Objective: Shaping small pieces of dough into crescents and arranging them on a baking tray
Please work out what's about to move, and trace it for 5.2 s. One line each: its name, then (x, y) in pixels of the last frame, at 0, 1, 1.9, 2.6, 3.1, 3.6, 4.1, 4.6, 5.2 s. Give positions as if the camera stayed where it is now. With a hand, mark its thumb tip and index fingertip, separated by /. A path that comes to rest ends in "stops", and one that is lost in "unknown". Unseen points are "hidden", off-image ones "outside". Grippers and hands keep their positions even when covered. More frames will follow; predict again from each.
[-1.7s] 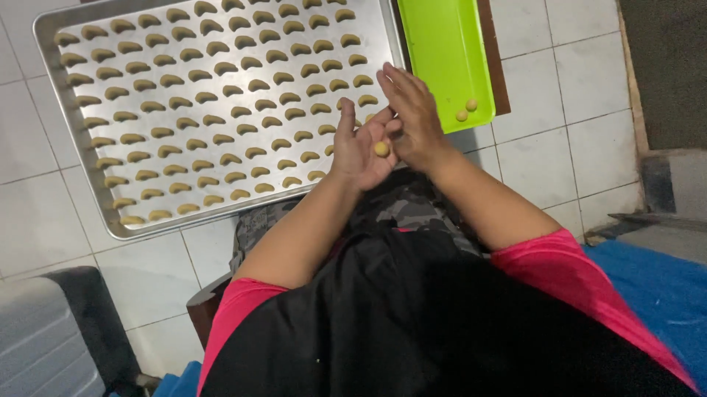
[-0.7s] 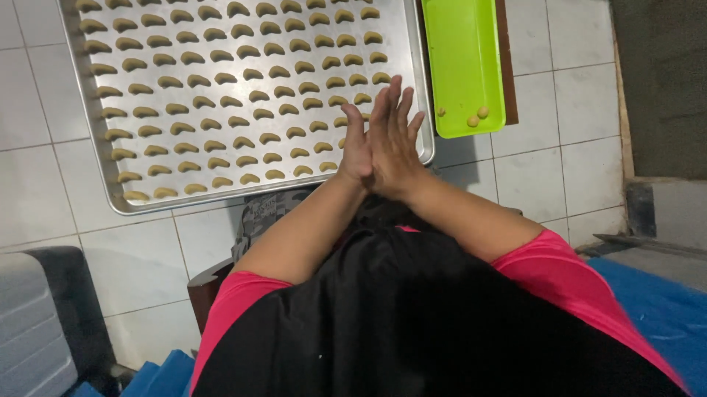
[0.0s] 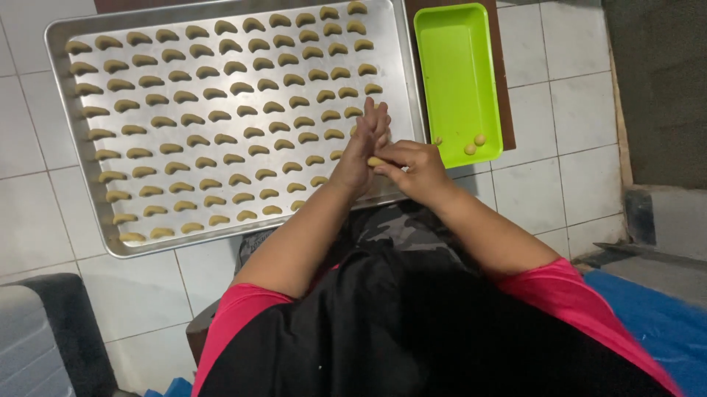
small yellow dough piece: (376, 162) (385, 35) stops
small yellow dough piece: (470, 149) hidden (414, 162) hidden hidden hidden (373, 181) (382, 124) (390, 70)
left hand: (358, 116)/(368, 98) (352, 95)/(344, 90) (386, 131)/(405, 131) (365, 241)/(361, 156) (343, 154)/(397, 132) (339, 155)/(402, 140) (332, 141)/(389, 136) (379, 128)/(384, 107) (354, 101)/(345, 93)
right hand: (372, 168)/(372, 156) (402, 48)/(408, 21) (407, 170)/(413, 158) (377, 182)/(404, 118) (377, 206)/(403, 128) (371, 165)/(405, 100) (381, 177)/(389, 132) (378, 173)/(376, 167) (389, 74)/(390, 65)

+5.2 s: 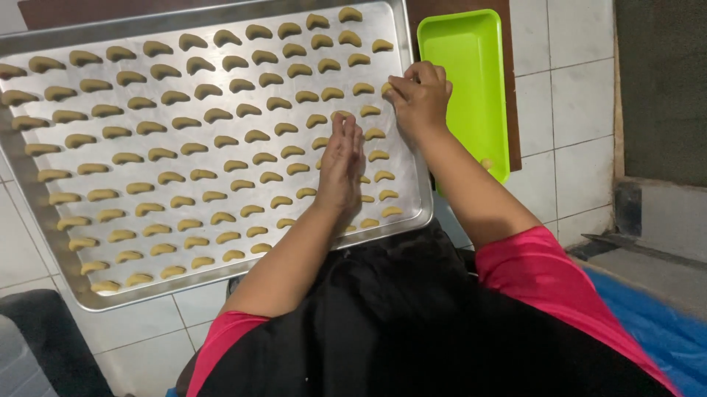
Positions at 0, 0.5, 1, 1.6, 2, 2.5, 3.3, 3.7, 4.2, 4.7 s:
small yellow dough piece: (486, 164) (484, 163) (482, 162) hidden hidden hidden (377, 240) (384, 180) (391, 124) (393, 142)
left hand: (349, 136)/(338, 117) (352, 142)/(339, 120) (375, 158)/(375, 141) (336, 192)/(394, 178) (338, 225)/(393, 189) (344, 248)/(398, 203) (331, 198)/(385, 172) (386, 201)/(382, 164) (339, 164)/(335, 145) (344, 154)/(339, 136)
right hand: (387, 90)/(388, 81) (413, 96)/(420, 74) (475, 163)/(480, 155) (367, 296)/(359, 206) (376, 209)/(416, 172) (387, 256)/(419, 169) (373, 253)/(376, 238) (385, 228)/(382, 230) (391, 124)/(394, 115) (397, 142)/(396, 138)

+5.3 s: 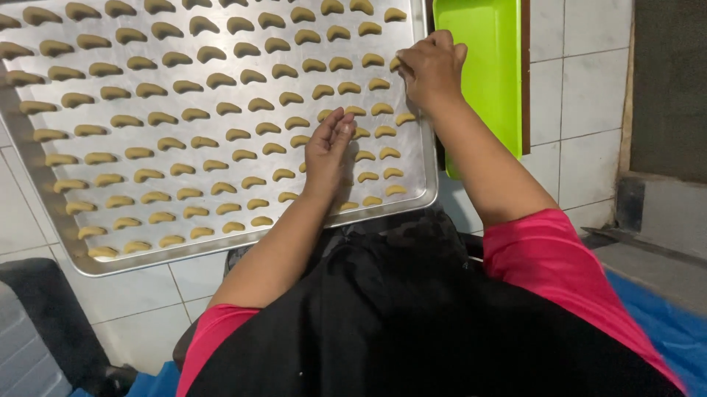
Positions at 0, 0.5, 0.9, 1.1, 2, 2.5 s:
small yellow dough piece: (394, 14) (394, 14) (390, 17) (397, 40) (401, 63) (401, 63)
small yellow dough piece: (395, 64) (398, 91) stops
large metal baking tray: (221, 124) (221, 124) (221, 124) (221, 124) (221, 124) (232, 111)
lime green plastic tray: (483, 84) (483, 84) (483, 84) (483, 84) (479, 92) (499, 79)
left hand: (349, 128)/(342, 109) (347, 130)/(337, 109) (335, 135)/(322, 112) (320, 140)/(306, 118) (230, 212)/(217, 198) (148, 236)/(155, 235)
right hand: (402, 66)/(398, 61) (394, 96)/(398, 67) (393, 26)/(392, 10) (396, 46)/(396, 34) (438, 170)/(445, 151) (424, 143)/(433, 135)

